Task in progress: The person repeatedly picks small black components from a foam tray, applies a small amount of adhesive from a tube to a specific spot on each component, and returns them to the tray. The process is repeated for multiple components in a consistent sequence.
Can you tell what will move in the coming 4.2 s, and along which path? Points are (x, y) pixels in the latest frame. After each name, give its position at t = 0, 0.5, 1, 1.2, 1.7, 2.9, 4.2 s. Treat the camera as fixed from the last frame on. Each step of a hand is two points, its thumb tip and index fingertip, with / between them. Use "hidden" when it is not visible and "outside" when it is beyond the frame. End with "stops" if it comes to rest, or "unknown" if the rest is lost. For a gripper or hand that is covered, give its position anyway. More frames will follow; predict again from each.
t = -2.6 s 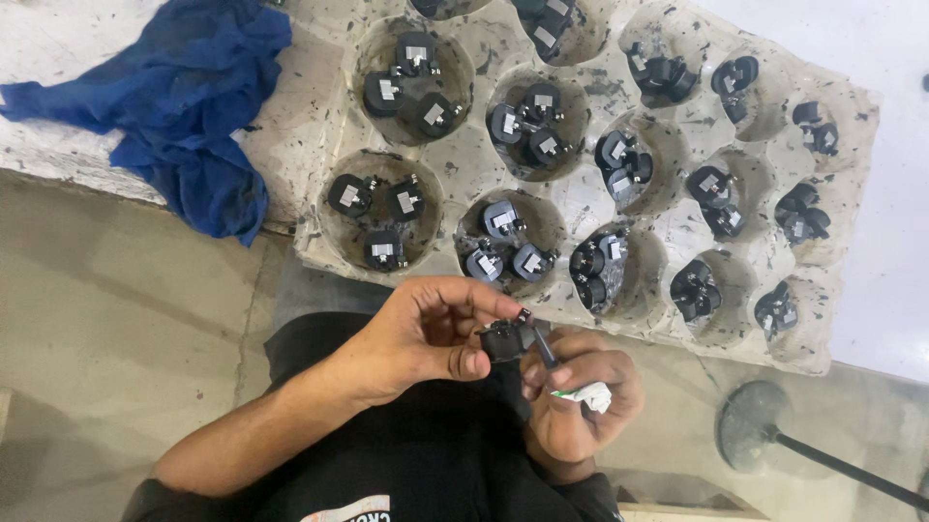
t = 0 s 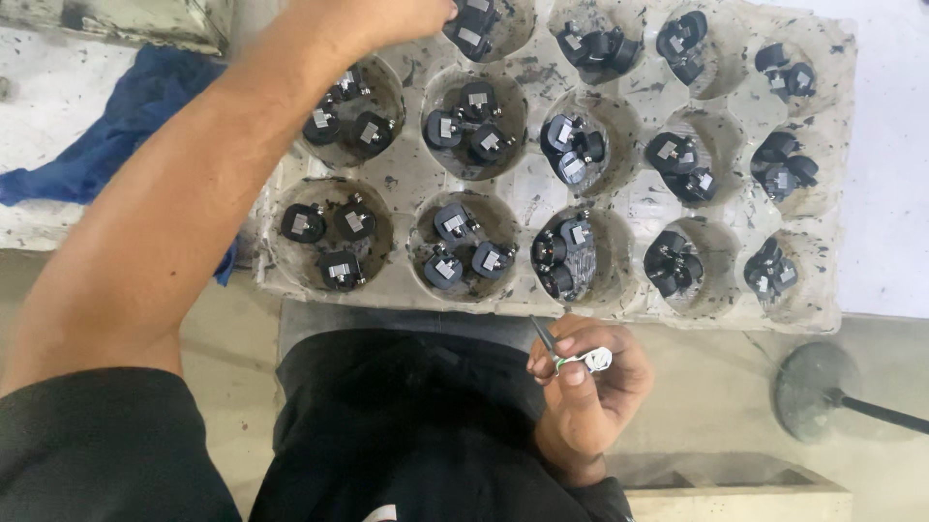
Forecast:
small black component with label: hidden hidden hidden (473, 123) (432, 287) (428, 295) (427, 350)
crumpled adhesive tube with dark nozzle: (575, 360) (574, 369) (593, 349) (576, 337) (511, 355) (494, 369) (501, 393)
right hand: (573, 361)/(567, 346) (573, 373)/(569, 360) (586, 354)/(592, 337) (569, 340)/(569, 319) (499, 353)/(493, 347) (479, 366)/(473, 366) (477, 393)/(479, 384)

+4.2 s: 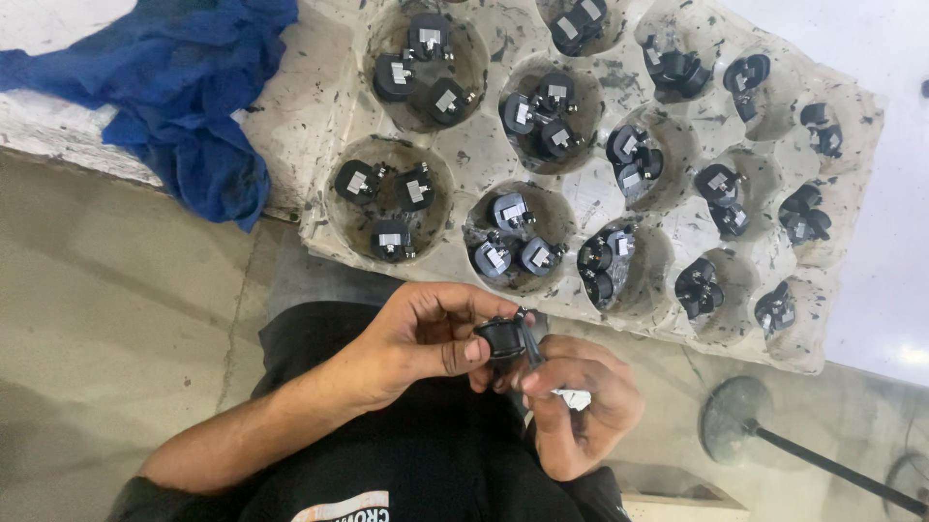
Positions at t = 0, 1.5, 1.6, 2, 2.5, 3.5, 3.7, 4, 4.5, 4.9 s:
small black component with label: (501, 339) hidden hidden hidden outside outside hidden hidden hidden hidden
small black component with label: (568, 32) (568, 32) (568, 32) (572, 43) (579, 62) (487, 298) (489, 301) (491, 306) (490, 310) (486, 316)
crumpled adhesive tube with dark nozzle: (559, 391) (597, 379) (601, 377) (600, 360) (605, 373) (542, 364) (543, 366) (545, 374) (543, 388) (559, 386)
right hand: (537, 388)/(534, 380) (590, 374)/(588, 361) (593, 372)/(589, 357) (593, 361)/(589, 346) (592, 367)/(589, 356) (528, 360)/(524, 353) (529, 359)/(527, 359) (536, 373)/(527, 368) (532, 389)/(522, 377) (540, 375)/(542, 371)

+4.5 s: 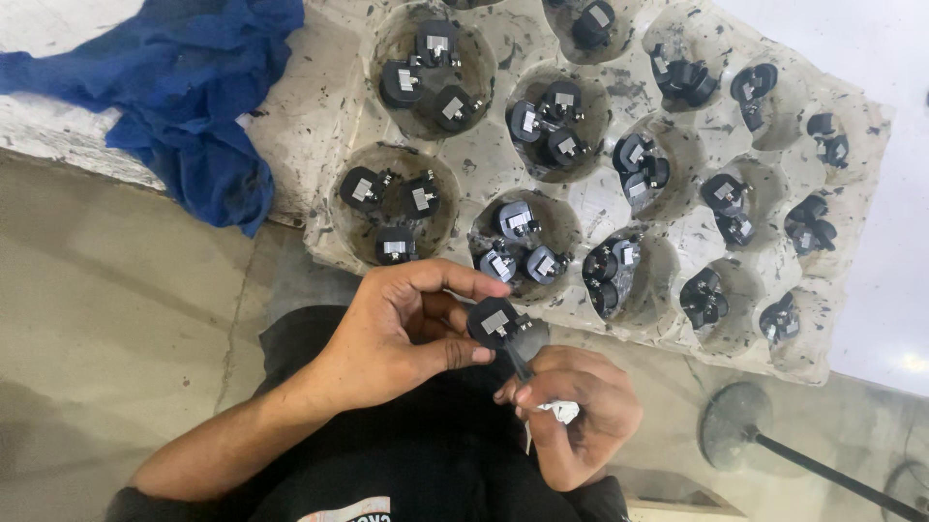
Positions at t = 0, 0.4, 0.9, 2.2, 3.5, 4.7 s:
small black component with label: (493, 322) (490, 328) (483, 349) (478, 367) (476, 358) hidden
crumpled adhesive tube with dark nozzle: (547, 403) (563, 400) (565, 413) (567, 411) (536, 409) (601, 393)
left hand: (482, 351)/(503, 291) (484, 359)/(502, 297) (469, 371)/(493, 321) (458, 377)/(491, 341) (457, 363)/(495, 339) (569, 57)/(549, 10)
right hand: (535, 404)/(526, 391) (544, 390)/(546, 386) (563, 434)/(561, 387) (550, 405)/(549, 395) (515, 401)/(512, 401) (592, 387)/(587, 383)

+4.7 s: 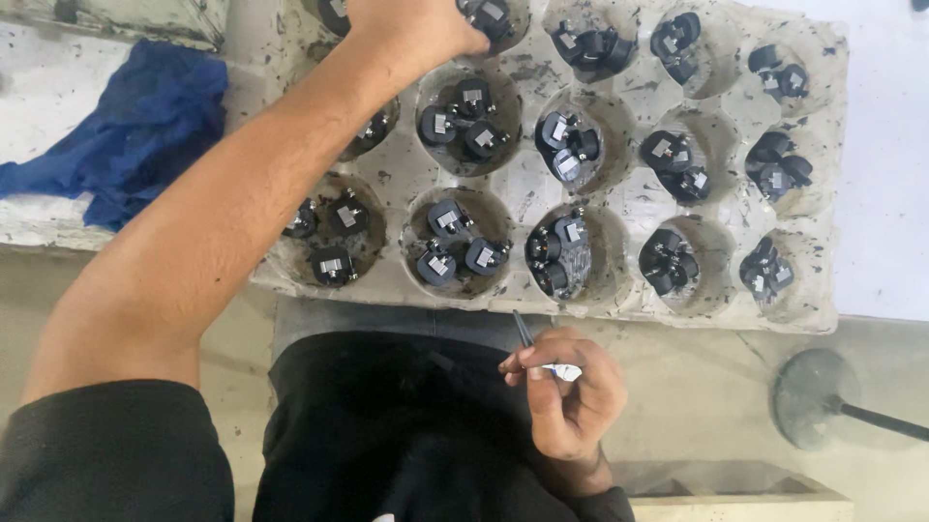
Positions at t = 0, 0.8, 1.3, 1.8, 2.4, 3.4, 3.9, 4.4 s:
small black component with label: (491, 17) hidden hidden hidden (404, 279) (395, 291) stops
crumpled adhesive tube with dark nozzle: (549, 367) (543, 354) (541, 355) (541, 348) (505, 368) (474, 360) (464, 368) (468, 369)
left hand: (482, 47)/(453, 8) (513, 37)/(508, 4) (527, 41)/(513, 8) unknown
right hand: (539, 362)/(533, 359) (537, 351)/(527, 345) (534, 353)/(523, 344) (532, 346)/(523, 336) (485, 366)/(481, 358) (467, 359)/(451, 363) (447, 363)/(438, 368) (449, 366)/(444, 366)

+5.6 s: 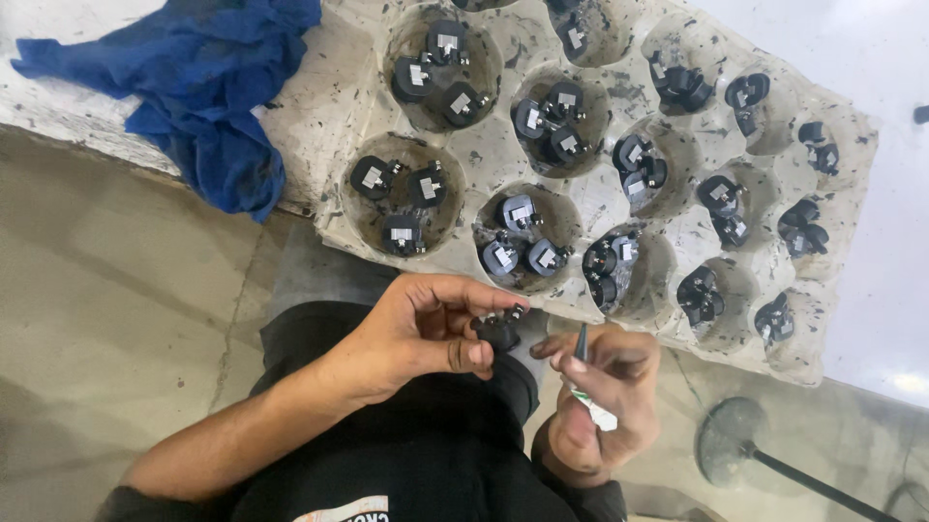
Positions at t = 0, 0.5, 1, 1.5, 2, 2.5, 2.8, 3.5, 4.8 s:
crumpled adhesive tube with dark nozzle: (585, 397) (574, 380) (593, 365) (578, 380) (550, 380) (549, 381) (549, 385) (552, 378) (598, 370)
left hand: (489, 356)/(517, 306) (472, 339)/(501, 304) (475, 340)/(507, 308) (476, 343)/(511, 321) (477, 348)/(507, 334) (478, 341)/(512, 329) (477, 338)/(512, 331) (480, 333)/(517, 321) unknown
right hand: (583, 432)/(582, 369) (574, 404)/(602, 382) (609, 382)/(616, 352) (564, 383)/(559, 368) (533, 371)/(528, 373) (524, 376)/(522, 379) (525, 379)/(524, 383) (543, 379)/(528, 379) (583, 368)/(580, 357)

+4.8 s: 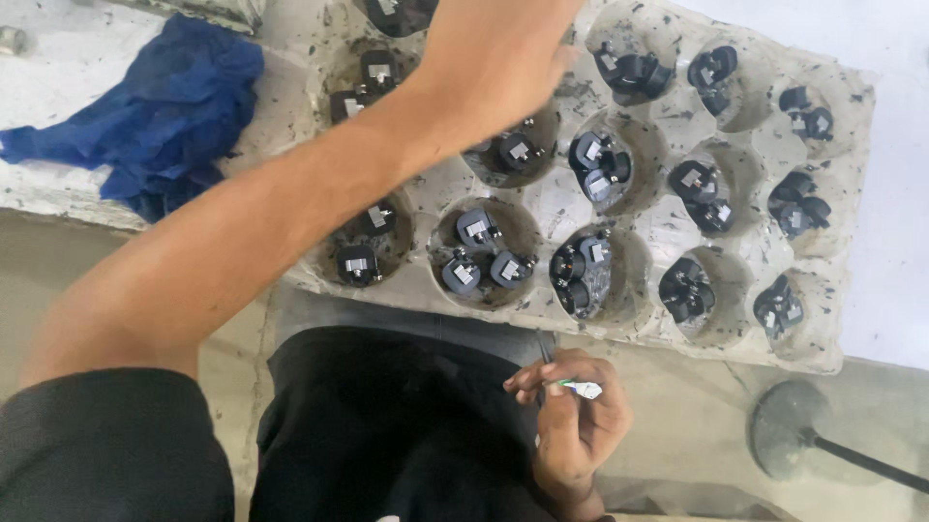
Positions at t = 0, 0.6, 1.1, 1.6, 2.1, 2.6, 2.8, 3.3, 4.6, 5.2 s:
small black component with label: (608, 64) (608, 64) (608, 64) (608, 64) (608, 64) (608, 64) (608, 64) (608, 64) hidden (487, 290)
crumpled adhesive tube with dark nozzle: (570, 383) (381, 353) (233, 286) hidden hidden hidden hidden hidden hidden hidden
full blue and white adhesive tube: hidden hidden hidden hidden hidden hidden (57, 198) (483, 400) (674, 401) (602, 365)
right hand: (555, 381)/(550, 370) (390, 361)/(389, 350) (290, 337)/(281, 312) (295, 319)/(285, 306) (293, 338)/(279, 331) (341, 381)/(327, 369) (390, 386)/(397, 370) (484, 428)/(510, 388) (676, 431)/(688, 402) (625, 382)/(659, 402)

